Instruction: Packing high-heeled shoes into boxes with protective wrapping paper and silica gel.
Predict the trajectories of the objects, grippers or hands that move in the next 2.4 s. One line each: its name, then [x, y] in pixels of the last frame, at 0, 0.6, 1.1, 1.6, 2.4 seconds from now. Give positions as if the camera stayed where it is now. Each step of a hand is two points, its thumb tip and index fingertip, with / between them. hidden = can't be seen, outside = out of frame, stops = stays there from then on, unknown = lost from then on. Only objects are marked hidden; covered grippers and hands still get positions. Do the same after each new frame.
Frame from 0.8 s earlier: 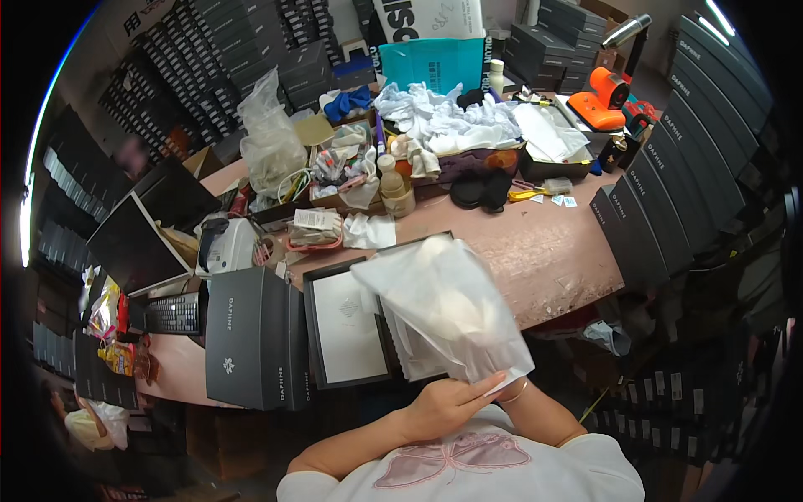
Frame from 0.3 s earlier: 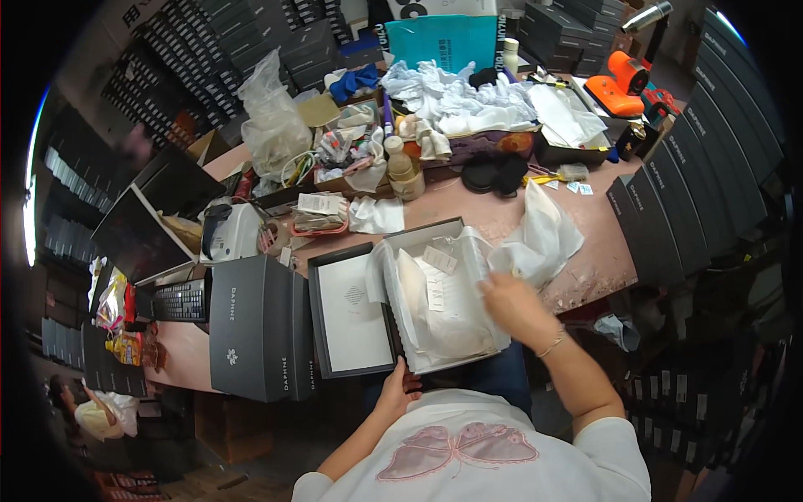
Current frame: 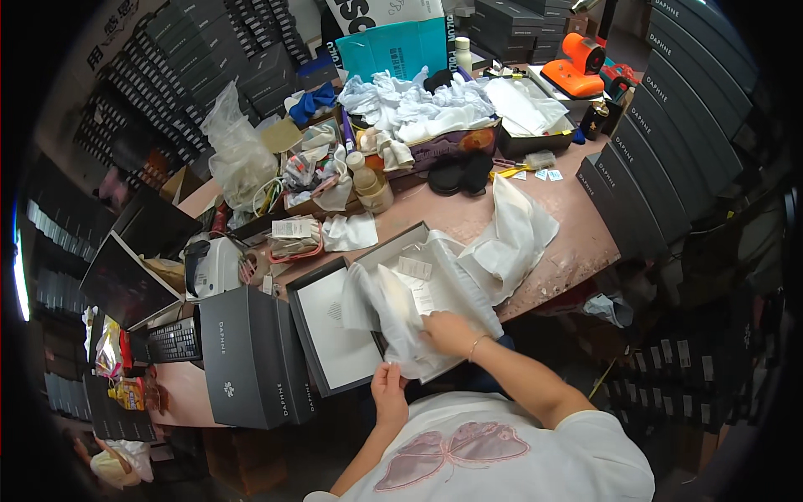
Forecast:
cream high-heeled shoe in translucent bag: [512, 238] [519, 236] [532, 231] [394, 352] [410, 297]
white protective wrapping paper: [380, 316] [428, 299] [414, 295] stops
left hand: [397, 363]/[400, 370] [438, 331]/[420, 306] [426, 297]/[446, 291] [355, 346]/[330, 304] [448, 300]/[431, 288]
right hand: [424, 335]/[430, 323] [493, 255]/[489, 244] [510, 243]/[488, 227] [461, 374]/[439, 331] [466, 277]/[471, 263]

